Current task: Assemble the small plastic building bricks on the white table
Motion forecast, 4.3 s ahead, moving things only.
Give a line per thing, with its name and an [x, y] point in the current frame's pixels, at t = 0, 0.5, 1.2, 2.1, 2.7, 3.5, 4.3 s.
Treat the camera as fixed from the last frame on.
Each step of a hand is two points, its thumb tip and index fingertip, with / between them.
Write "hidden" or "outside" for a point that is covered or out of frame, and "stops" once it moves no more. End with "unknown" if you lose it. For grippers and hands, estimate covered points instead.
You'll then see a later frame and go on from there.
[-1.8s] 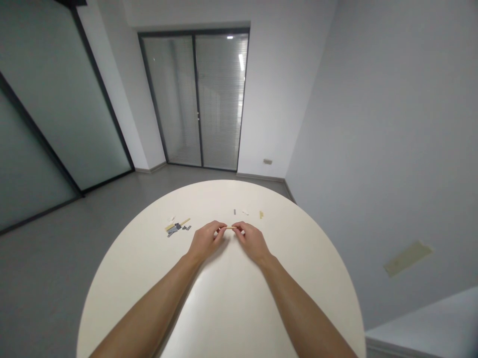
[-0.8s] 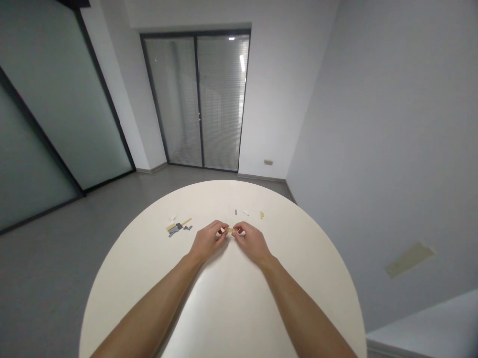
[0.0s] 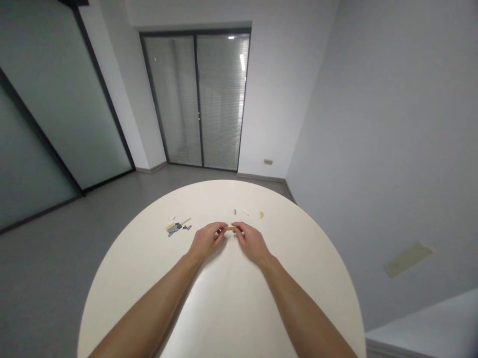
tan plastic brick strip: [231, 229] [230, 230] [230, 232] [247, 225] [256, 217] [257, 215] [259, 214]
right hand: [237, 230]/[231, 226] [236, 233]/[233, 232] [232, 234]/[233, 233] [252, 228]/[251, 228] [254, 227]/[254, 223] [252, 228]/[254, 221] [253, 228]/[254, 219]

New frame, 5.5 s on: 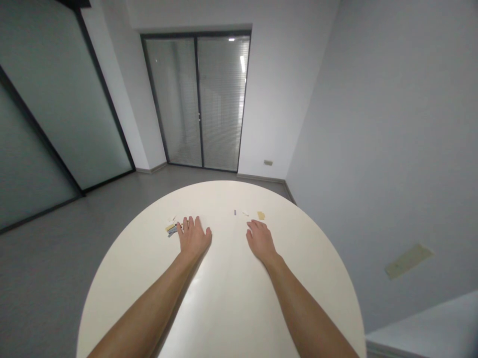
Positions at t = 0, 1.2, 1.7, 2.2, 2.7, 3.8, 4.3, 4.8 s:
left hand: [207, 229]/[198, 218] [229, 240]/[235, 225] [228, 236]/[229, 236] [225, 234]/[226, 234] stops
right hand: [249, 230]/[247, 224] [235, 235]/[233, 236] [233, 235]/[232, 235] [234, 235]/[233, 233] [234, 234]/[232, 232] [236, 234]/[235, 234] [235, 232]/[234, 232] [236, 230]/[234, 229]

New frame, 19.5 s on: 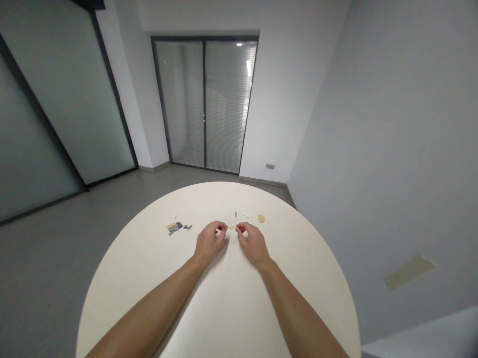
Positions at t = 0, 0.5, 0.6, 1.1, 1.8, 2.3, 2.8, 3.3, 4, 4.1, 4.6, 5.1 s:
long tan plastic brick strip: [232, 228] [231, 228] [232, 228] [232, 228] [232, 230] [231, 230] [231, 231] [265, 222] [263, 216] stops
left hand: [223, 230]/[227, 229] [224, 230]/[227, 229] [225, 230]/[227, 229] [225, 231]/[227, 228] [226, 230]/[228, 228] [226, 232]/[229, 230] [226, 232]/[228, 227] [226, 236]/[230, 236] [226, 236]/[230, 236] [226, 236]/[230, 236] [226, 238]/[230, 236] [206, 227]/[207, 223]
right hand: [239, 230]/[237, 228] [238, 230]/[237, 228] [238, 230]/[236, 228] [238, 231]/[236, 231] [237, 232]/[236, 232] [235, 234]/[233, 231] [236, 234]/[234, 233] [265, 224]/[265, 224] [267, 218]/[266, 219] [266, 219]/[265, 220] [265, 219]/[265, 219] [260, 222]/[260, 221]

